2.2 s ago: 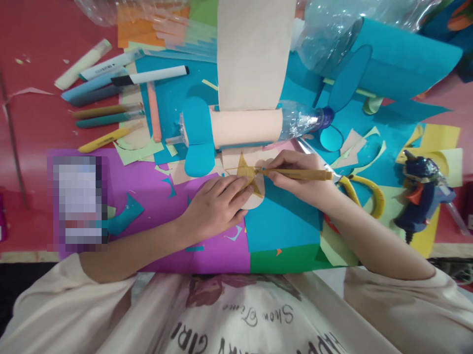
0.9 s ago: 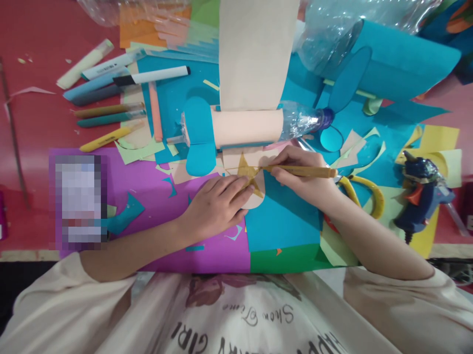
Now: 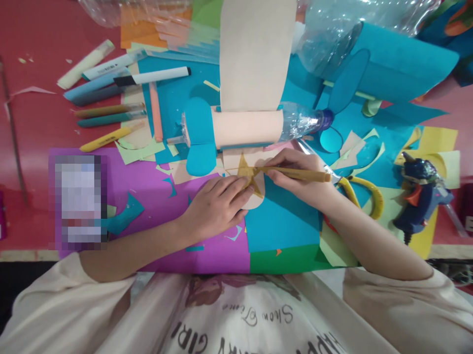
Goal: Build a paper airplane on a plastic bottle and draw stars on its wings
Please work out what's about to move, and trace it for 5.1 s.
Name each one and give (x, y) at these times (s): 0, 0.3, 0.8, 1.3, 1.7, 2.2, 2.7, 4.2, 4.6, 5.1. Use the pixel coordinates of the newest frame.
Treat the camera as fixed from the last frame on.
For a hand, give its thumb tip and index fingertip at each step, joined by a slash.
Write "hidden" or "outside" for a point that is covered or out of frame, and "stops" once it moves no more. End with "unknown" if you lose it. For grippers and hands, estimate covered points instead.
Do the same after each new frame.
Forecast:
gold marker pen: (296, 174) (293, 175) (294, 175) (297, 172) (294, 173) (299, 171) (291, 171) (269, 182) stops
left hand: (244, 204)/(252, 189) (245, 204)/(251, 189) (244, 205)/(251, 189) (245, 205)/(251, 189) (244, 205)/(251, 189) (245, 206)/(251, 189) (251, 214)/(251, 193) (246, 208)/(241, 205) stops
right hand: (267, 172)/(265, 173) (266, 174)/(264, 174) (267, 173)/(267, 174) (269, 172)/(271, 175) (267, 173)/(269, 176) (269, 171)/(273, 174) (266, 174)/(261, 166) (253, 186)/(247, 179) stops

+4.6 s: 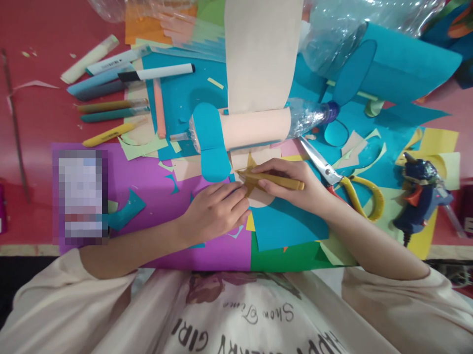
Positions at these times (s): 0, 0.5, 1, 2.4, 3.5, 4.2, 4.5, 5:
gold marker pen: (272, 179) (273, 179) (275, 178) (279, 177) stops
right hand: (256, 182)/(249, 176) (257, 182)/(251, 176) (258, 179)/(253, 175) (261, 177)/(259, 175) (264, 177)/(264, 176) (265, 177)/(266, 176) (267, 176)/(267, 175) (266, 176)/(268, 178)

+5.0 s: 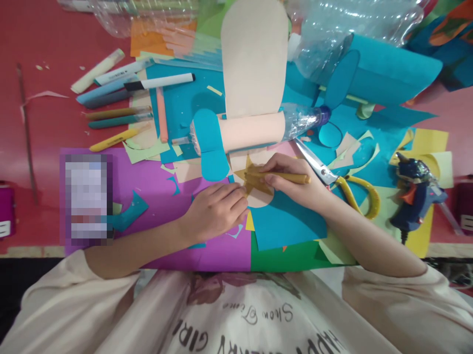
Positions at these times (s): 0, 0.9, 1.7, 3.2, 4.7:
gold marker pen: (278, 177) (306, 125) (257, 198) (300, 189) (268, 163)
plastic bottle airplane with paper wings: (253, 131) (241, 125) (253, 112) (247, 117) (246, 121)
left hand: (246, 204)/(242, 203) (232, 186)/(219, 190) (234, 187)/(224, 141) (239, 174)/(244, 145) (234, 179)/(239, 150)
right hand: (264, 177)/(266, 179) (288, 142)/(289, 113) (240, 210)/(230, 184) (282, 197)/(255, 192) (242, 165)/(243, 166)

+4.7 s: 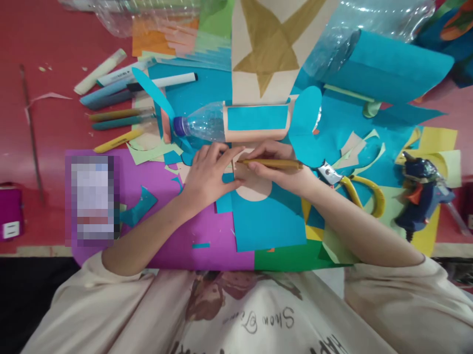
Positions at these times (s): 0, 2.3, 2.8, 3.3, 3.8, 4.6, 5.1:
gold marker pen: (271, 163) (295, 181) (297, 181) (325, 173) (307, 170) (303, 171) (300, 176)
right hand: (246, 165)/(246, 166) (267, 180)/(255, 176) (268, 179)/(256, 175) (292, 164)/(278, 169) (278, 165)/(283, 172) (280, 165)/(285, 173) (276, 170)/(282, 176)

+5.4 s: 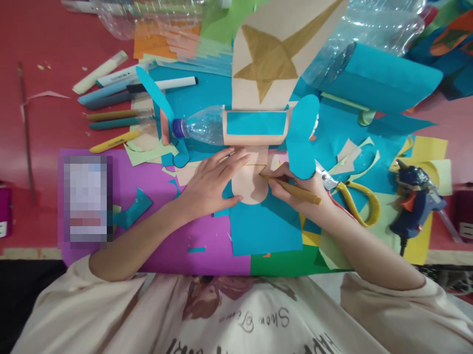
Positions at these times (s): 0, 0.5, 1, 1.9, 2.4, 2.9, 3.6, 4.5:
gold marker pen: (292, 189) (277, 205) (268, 213) (291, 177) (293, 174) (286, 168) (282, 168) (280, 180)
left hand: (237, 193)/(249, 158) (243, 196)/(248, 157) (244, 202)/(251, 160) (245, 197)/(253, 157) (239, 180)/(241, 152) (239, 183)/(238, 146) stops
right hand: (268, 182)/(270, 182) (257, 199)/(254, 198) (250, 208)/(244, 205) (270, 179)/(261, 169) (276, 177)/(261, 160) (266, 168)/(261, 158) (263, 167)/(259, 159) (260, 179)/(253, 177)

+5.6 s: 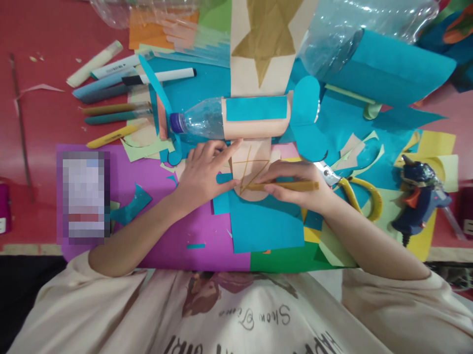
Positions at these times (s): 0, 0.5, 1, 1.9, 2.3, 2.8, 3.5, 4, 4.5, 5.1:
gold marker pen: (284, 187) (285, 161) (285, 163) (298, 173) (301, 177) (303, 181) (266, 176) (265, 176) (281, 184) (297, 188)
right hand: (260, 188)/(253, 189) (269, 161)/(263, 154) (268, 163)/(265, 156) (280, 169)/(287, 180) (283, 176)/(291, 185) (285, 178)/(295, 189) (255, 181)/(249, 173) (256, 179)/(249, 173) (266, 183)/(265, 185) (283, 182)/(295, 196)

